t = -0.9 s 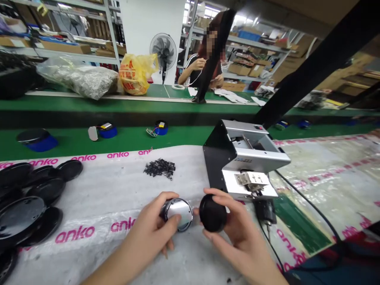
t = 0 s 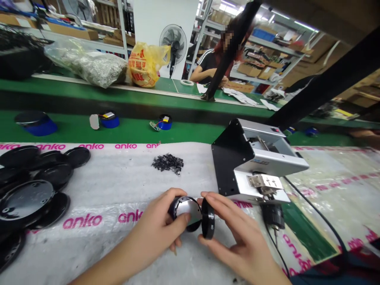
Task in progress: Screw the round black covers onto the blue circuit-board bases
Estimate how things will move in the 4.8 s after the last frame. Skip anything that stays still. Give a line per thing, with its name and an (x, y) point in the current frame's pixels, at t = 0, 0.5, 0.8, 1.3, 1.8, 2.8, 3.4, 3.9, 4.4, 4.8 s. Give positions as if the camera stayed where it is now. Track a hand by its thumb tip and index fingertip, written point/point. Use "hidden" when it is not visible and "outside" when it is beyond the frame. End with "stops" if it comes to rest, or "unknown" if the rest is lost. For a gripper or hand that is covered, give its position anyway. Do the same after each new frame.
round black cover: (208, 219) (189, 215) (188, 214) (189, 214) (200, 217) (219, 221) (218, 222) (217, 219) (215, 224) (217, 224)
blue circuit-board base: (186, 214) (176, 213) (176, 213) (177, 209) (192, 211) (205, 214) (204, 212) (205, 215) (203, 225) (204, 227)
black electric screwdriver: (273, 215) (273, 215) (273, 215) (273, 215) (337, 207) outside hidden hidden hidden (371, 199)
left hand: (191, 212)/(191, 203) (180, 210)/(190, 198) (178, 212)/(189, 197) (196, 213)/(190, 205) (215, 213)/(198, 198) (228, 221)/(222, 208) (226, 221)/(222, 212) (228, 233)/(220, 206) (223, 244)/(226, 211) (224, 246)/(227, 210)
right hand: (206, 233)/(205, 200) (191, 232)/(180, 196) (194, 231)/(179, 198) (282, 217)/(290, 192) (351, 210)/(308, 193) unknown

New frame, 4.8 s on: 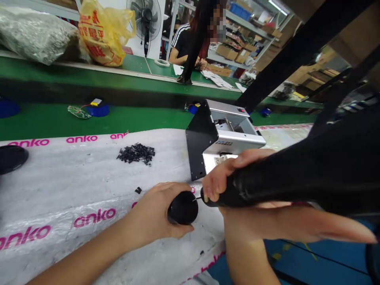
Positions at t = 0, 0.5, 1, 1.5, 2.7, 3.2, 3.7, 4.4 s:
round black cover: (185, 208) (176, 206) (174, 208) (178, 204) (179, 196) (182, 197) (168, 199) (152, 203)
blue circuit-board base: (173, 213) (169, 206) (169, 208) (173, 211) (168, 202) (169, 203) (163, 206) hidden
black electric screwdriver: (297, 176) (290, 199) (286, 203) (284, 204) (350, 169) (351, 136) (291, 190) hidden
left hand: (191, 228)/(195, 194) (195, 208)/(202, 211) (199, 218)/(199, 205) (197, 231)/(198, 192) (183, 211)/(190, 185) (182, 211)/(190, 189) (180, 212)/(189, 195) (183, 219)/(191, 193)

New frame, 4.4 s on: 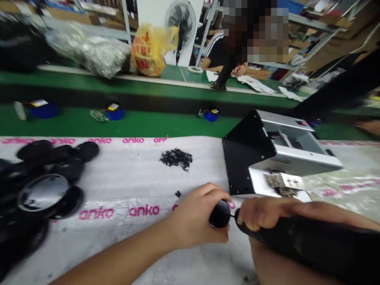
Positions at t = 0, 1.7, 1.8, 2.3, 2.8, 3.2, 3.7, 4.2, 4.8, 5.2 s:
round black cover: (220, 214) (70, 114) stops
blue circuit-board base: (115, 112) (115, 112) (193, 210) (181, 199) (202, 207) (200, 210) (199, 210) (195, 209) (198, 204) (196, 203)
small black plastic piece: hidden hidden hidden hidden (186, 190) (189, 193) (192, 198) hidden hidden hidden
left hand: (226, 234)/(235, 208) (183, 170)/(188, 173) (186, 171)/(187, 173) (187, 169)/(190, 174) (191, 193)/(188, 190) (192, 194)/(189, 191) (193, 202)/(193, 198) (200, 200)/(199, 188) (214, 228)/(213, 212) (211, 196)/(209, 187)

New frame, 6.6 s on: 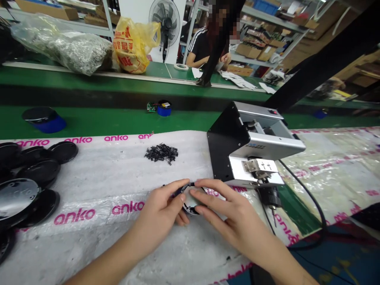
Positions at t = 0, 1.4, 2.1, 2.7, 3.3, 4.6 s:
blue circuit-board base: (190, 199) (190, 216) (192, 200) (191, 201) (189, 203) (175, 202)
round black cover: (62, 152) (42, 157) (223, 198) (217, 207) (222, 209) (190, 204)
left hand: (187, 192)/(191, 181) (198, 200)/(201, 190) (197, 199)/(194, 191) (198, 200)/(193, 191) (196, 204)/(190, 194) (183, 203)/(186, 192)
right hand: (202, 206)/(189, 191) (48, 167)/(46, 156) (223, 208)/(211, 180) (207, 216)/(207, 187) (218, 220)/(224, 188) (195, 223)/(179, 188)

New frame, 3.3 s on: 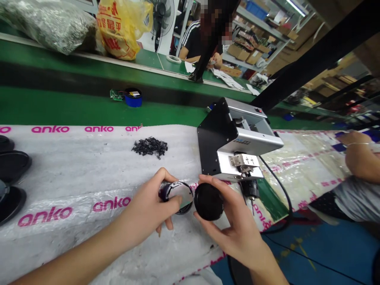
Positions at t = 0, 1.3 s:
blue circuit-board base: (177, 196) (162, 197)
round black cover: (208, 201) (178, 197)
left hand: (184, 198)/(178, 187) (171, 197)/(174, 186)
right hand: (204, 211)/(211, 181) (182, 216)/(168, 182)

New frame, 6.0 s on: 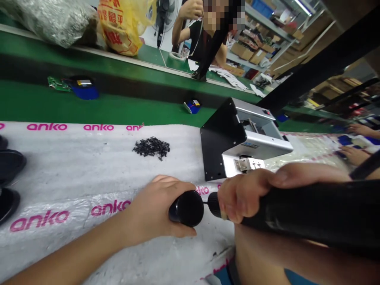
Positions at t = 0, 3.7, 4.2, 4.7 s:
black electric screwdriver: (309, 212) (260, 197) stops
left hand: (195, 238)/(198, 197) (161, 157)/(161, 158) (166, 163)/(167, 166) (168, 166)/(167, 162)

